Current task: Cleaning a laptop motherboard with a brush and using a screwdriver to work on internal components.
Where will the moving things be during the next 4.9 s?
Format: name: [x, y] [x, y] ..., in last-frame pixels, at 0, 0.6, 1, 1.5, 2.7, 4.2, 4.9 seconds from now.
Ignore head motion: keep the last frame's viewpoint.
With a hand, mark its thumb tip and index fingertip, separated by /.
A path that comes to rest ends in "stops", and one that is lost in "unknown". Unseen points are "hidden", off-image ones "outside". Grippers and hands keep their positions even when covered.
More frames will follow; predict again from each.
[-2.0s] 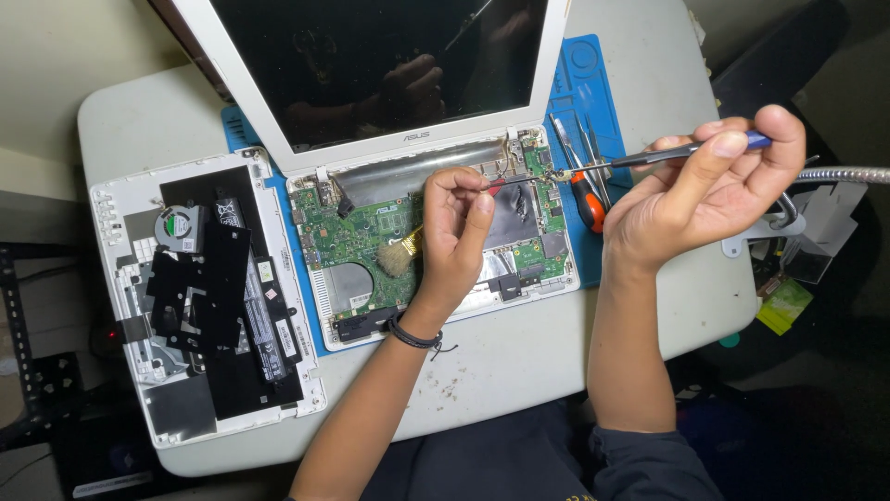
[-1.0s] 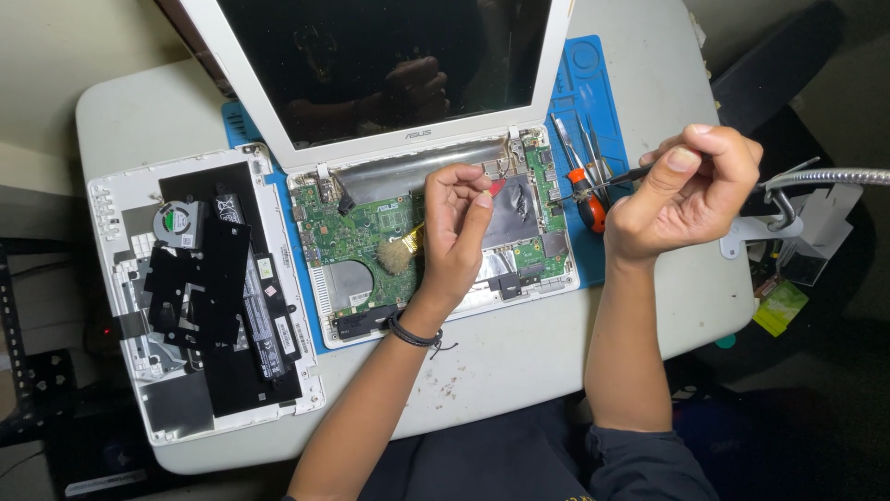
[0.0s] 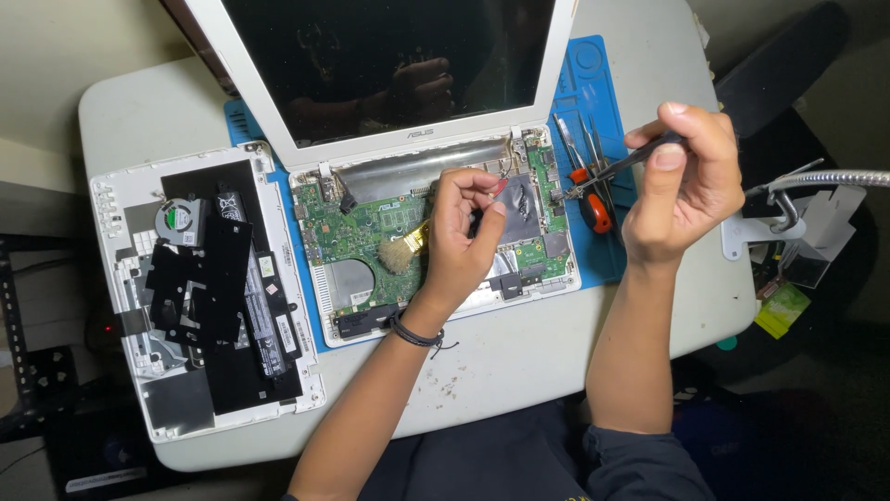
black precision screwdriver with blue cap: [626, 163] [616, 167] [619, 166] [629, 159] [612, 164] [602, 167] [601, 157]
left hand: [497, 205]/[493, 183] [508, 215]/[519, 198] stops
right hand: [670, 146]/[665, 112] [634, 128]/[663, 117] [645, 122]/[672, 109] [688, 141]/[672, 112] [631, 125]/[659, 115] [615, 131]/[649, 114] [624, 134]/[635, 103]

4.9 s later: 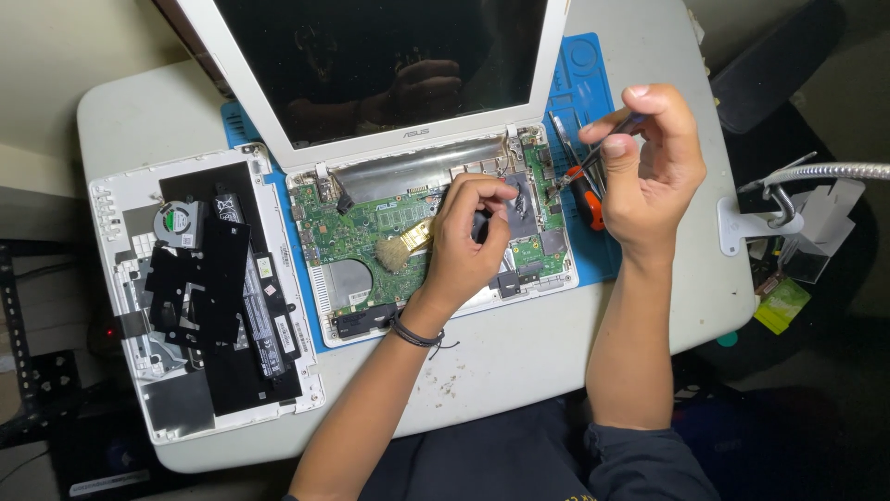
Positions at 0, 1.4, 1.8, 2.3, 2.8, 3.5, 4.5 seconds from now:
black precision screwdriver with blue cap: [595, 153] [604, 152] [602, 147] [597, 152] [596, 152] [592, 155] [562, 176]
left hand: [497, 212]/[511, 197] [512, 208]/[512, 193] [509, 209]/[510, 196] [513, 212]/[514, 199] [516, 212]/[517, 197] [520, 215]/[515, 197] [495, 199]/[497, 204]
right hand: [617, 130]/[627, 99] [653, 126]/[662, 96] [636, 128]/[657, 86] [634, 131]/[647, 93] [633, 136]/[643, 98] [618, 140]/[633, 105] [589, 145]/[593, 130]

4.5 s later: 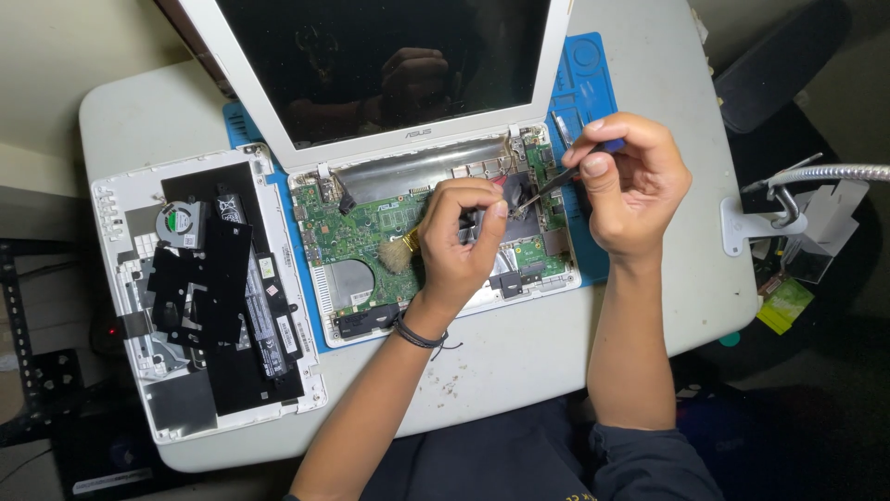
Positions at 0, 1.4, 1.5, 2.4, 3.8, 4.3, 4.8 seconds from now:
black precision screwdriver with blue cap: [565, 178] [658, 158] [660, 159] [645, 197] [607, 217] stops
left hand: [497, 201]/[499, 205] [509, 205]/[501, 203] [513, 206]/[503, 206] [512, 226]/[524, 209] [512, 224]/[526, 215] stops
right hand: [591, 147]/[596, 131] [748, 125]/[770, 105] [753, 125]/[776, 105] [719, 143]/[697, 142] [629, 196]/[636, 177] [650, 194]/[638, 190] [638, 198]/[628, 190]

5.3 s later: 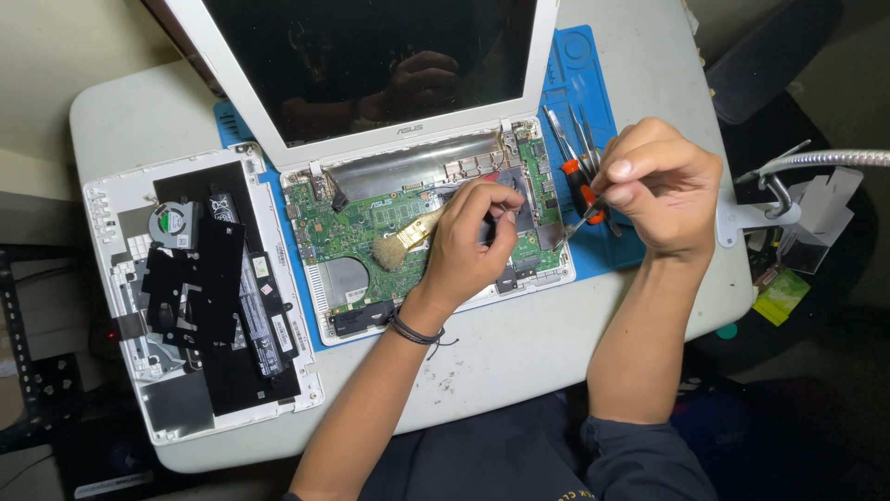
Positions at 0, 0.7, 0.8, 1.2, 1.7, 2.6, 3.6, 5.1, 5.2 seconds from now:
black precision screwdriver with blue cap: [595, 209] [597, 207] [593, 211] [596, 207] [593, 212] [589, 211] [582, 202] [525, 145] [525, 145]
left hand: [506, 212]/[518, 204] [506, 212]/[517, 204] [505, 212]/[517, 204] [505, 212]/[518, 204] [505, 211]/[518, 205] [503, 211]/[516, 205] [496, 213]/[509, 202] [478, 190]/[482, 180] [478, 192]/[481, 184]
right hand: [605, 187]/[617, 176] [618, 183]/[616, 176] [606, 190]/[624, 179] [609, 182]/[617, 166] [600, 181]/[620, 169] [592, 183]/[613, 170] [586, 165]/[597, 146] [589, 175]/[593, 161] [595, 174]/[601, 167]

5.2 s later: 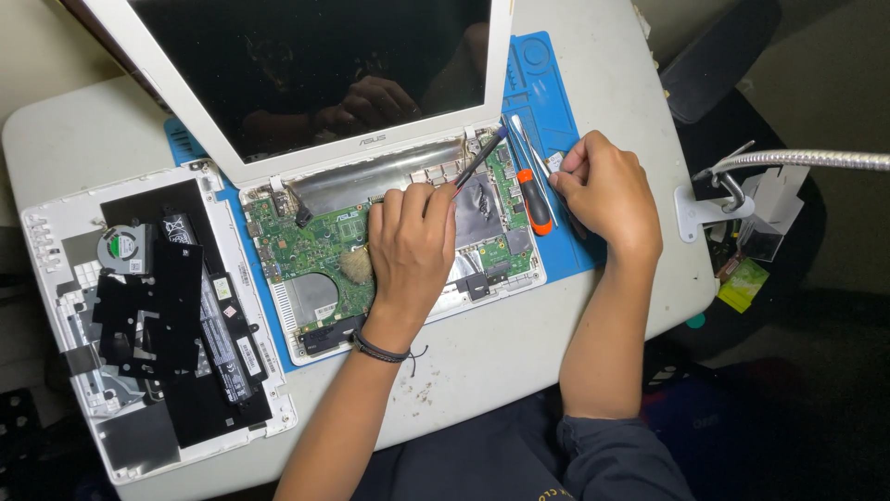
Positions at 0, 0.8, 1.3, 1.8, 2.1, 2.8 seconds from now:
small wireless card with white label: [555, 163] [558, 164] [556, 165] [544, 159] [494, 191] [383, 180]
left hand: [447, 201]/[450, 193] [515, 227]/[524, 195] [486, 217]/[505, 190] [473, 211]/[489, 183] [486, 217]/[473, 173] [384, 182]/[380, 149]
right hand: [562, 178]/[567, 171] [558, 176]/[573, 176] [554, 170]/[573, 163] [561, 162]/[556, 158] [507, 192]/[498, 176] [431, 225]/[428, 217]

